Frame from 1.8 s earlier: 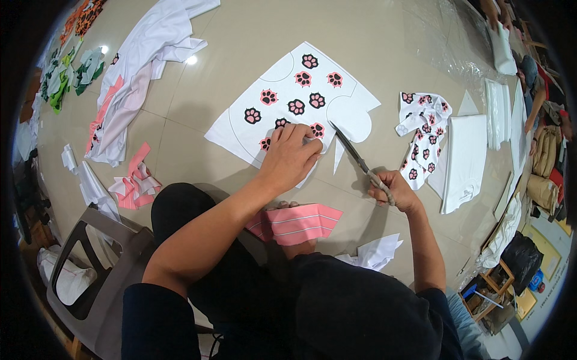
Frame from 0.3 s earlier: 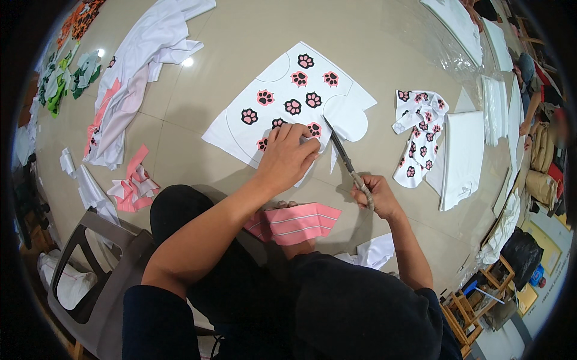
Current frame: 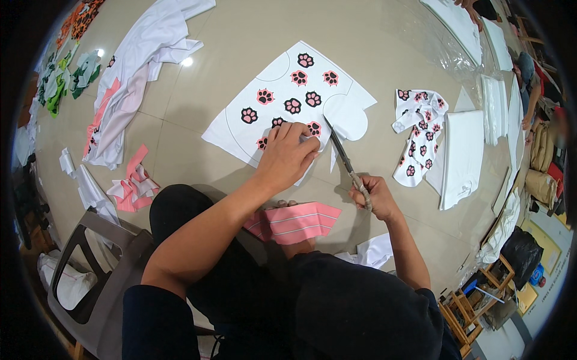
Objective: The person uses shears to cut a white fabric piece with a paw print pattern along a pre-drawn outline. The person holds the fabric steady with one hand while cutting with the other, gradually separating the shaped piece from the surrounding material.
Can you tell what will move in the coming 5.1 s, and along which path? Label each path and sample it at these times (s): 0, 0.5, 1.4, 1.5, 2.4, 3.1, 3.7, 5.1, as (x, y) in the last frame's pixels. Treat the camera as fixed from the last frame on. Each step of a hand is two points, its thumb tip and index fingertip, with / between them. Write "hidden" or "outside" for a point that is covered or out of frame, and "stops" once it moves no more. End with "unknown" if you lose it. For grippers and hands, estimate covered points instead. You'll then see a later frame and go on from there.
large metal shears: (348, 165) (343, 168) (335, 164) (334, 165) (328, 166) (322, 166) (317, 167) (307, 188)
white paw print fabric piece: (284, 102) (284, 102) (283, 102) (283, 102) (284, 101) (285, 102) (287, 104) (290, 116)
right hand: (350, 194)/(355, 194) (343, 197)/(347, 197) (331, 193)/(334, 193) (329, 193)/(332, 194) (318, 193)/(321, 195) (310, 191)/(312, 194) (303, 185)/(303, 190) (294, 185)/(294, 189)

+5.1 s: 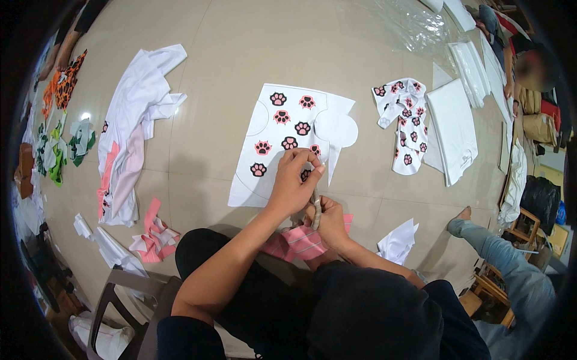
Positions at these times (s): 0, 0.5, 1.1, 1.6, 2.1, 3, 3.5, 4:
large metal shears: (317, 203) (318, 201) (318, 197) (319, 194) (318, 191) (313, 177) stops
left hand: (320, 170)/(315, 167) (292, 155)/(279, 120) unknown

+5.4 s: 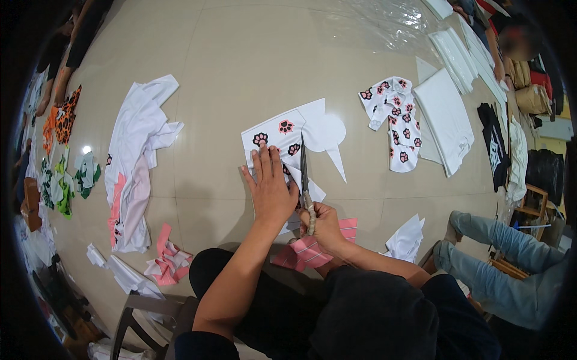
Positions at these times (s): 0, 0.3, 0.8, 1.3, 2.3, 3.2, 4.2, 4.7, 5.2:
left hand: (290, 183)/(272, 148) (284, 184)/(272, 151) (287, 182)/(274, 153) (287, 180)/(273, 153) (288, 183)/(275, 161) (286, 184)/(282, 166) stops
right hand: (299, 210)/(300, 214) (298, 209)/(300, 214) (296, 208)/(300, 213) (296, 210)/(299, 214) (294, 210)/(296, 213) (287, 208)/(291, 212) (286, 208)/(289, 212) stops

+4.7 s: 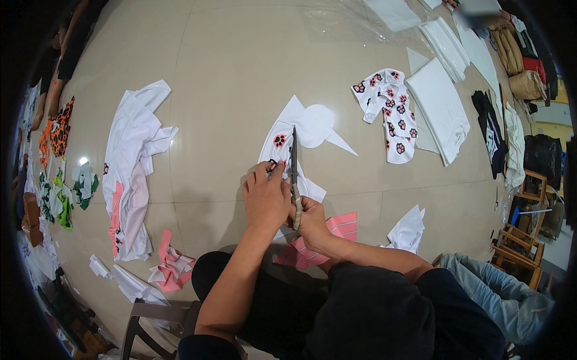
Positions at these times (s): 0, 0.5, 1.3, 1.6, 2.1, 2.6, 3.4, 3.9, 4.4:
large metal shears: (295, 177) (295, 176) (294, 176) (294, 177) (323, 176) (334, 168) (340, 188) (316, 175) (313, 174)
white paw print fabric piece: (280, 158) (280, 158) (279, 159) (279, 159) (277, 175) (260, 183) stops
left hand: (286, 183)/(280, 165) (285, 182)/(280, 165) (286, 182)/(281, 164) (285, 180)/(279, 165) (285, 170)/(263, 144) (266, 162)/(250, 131) (276, 151)/(267, 127) (272, 149)/(266, 146) (268, 143)/(264, 142)
right hand: (283, 203)/(287, 208) (283, 202)/(289, 207) (282, 200)/(287, 206) (282, 200)/(286, 206) (325, 203)/(329, 205) (339, 200)/(347, 202) (345, 220)/(352, 218) (324, 201)/(332, 205) (322, 199)/(328, 203)

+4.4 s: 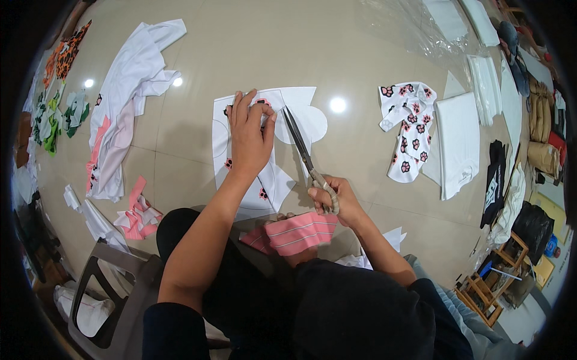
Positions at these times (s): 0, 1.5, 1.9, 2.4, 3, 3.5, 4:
large metal shears: (308, 162) (307, 148) (308, 148) (307, 150) (306, 149) (304, 142) (303, 142)
right hand: (309, 191)/(314, 196) (306, 176)/(313, 183) (306, 176)/(314, 183) (306, 178)/(311, 183) (304, 178)/(311, 185) (303, 172)/(309, 178) (303, 173)/(310, 178)

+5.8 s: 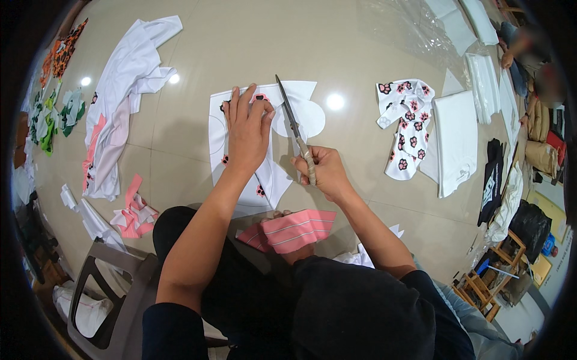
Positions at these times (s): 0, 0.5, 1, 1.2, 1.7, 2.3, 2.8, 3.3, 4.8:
large metal shears: (296, 130) (282, 68) (364, 213) (371, 240) (335, 169) (325, 113) (358, 137) (337, 219) (334, 212)
white paw print fabric piece: (249, 150) (251, 147) (258, 151) (265, 151) (263, 155) (268, 151) (284, 135) (276, 140) (275, 143)
white rounded fabric offcut: (305, 117) (293, 122) (354, 238) (377, 258) stops
left hand: (270, 112)/(268, 109) (268, 127)/(252, 103) (288, 160)/(308, 137) (290, 161)/(295, 142) (288, 177)/(288, 162) (272, 181)/(269, 167) (255, 171)/(265, 163) (317, 168)/(323, 146) (326, 177)/(325, 172)
right hand: (294, 160)/(299, 166) (295, 107)/(306, 89) (353, 232)/(365, 224) (357, 253)/(370, 250) (323, 195)/(339, 189) (316, 141)/(339, 135) (337, 163)/(351, 166) (326, 241)/(327, 243) (324, 233)/(324, 236)

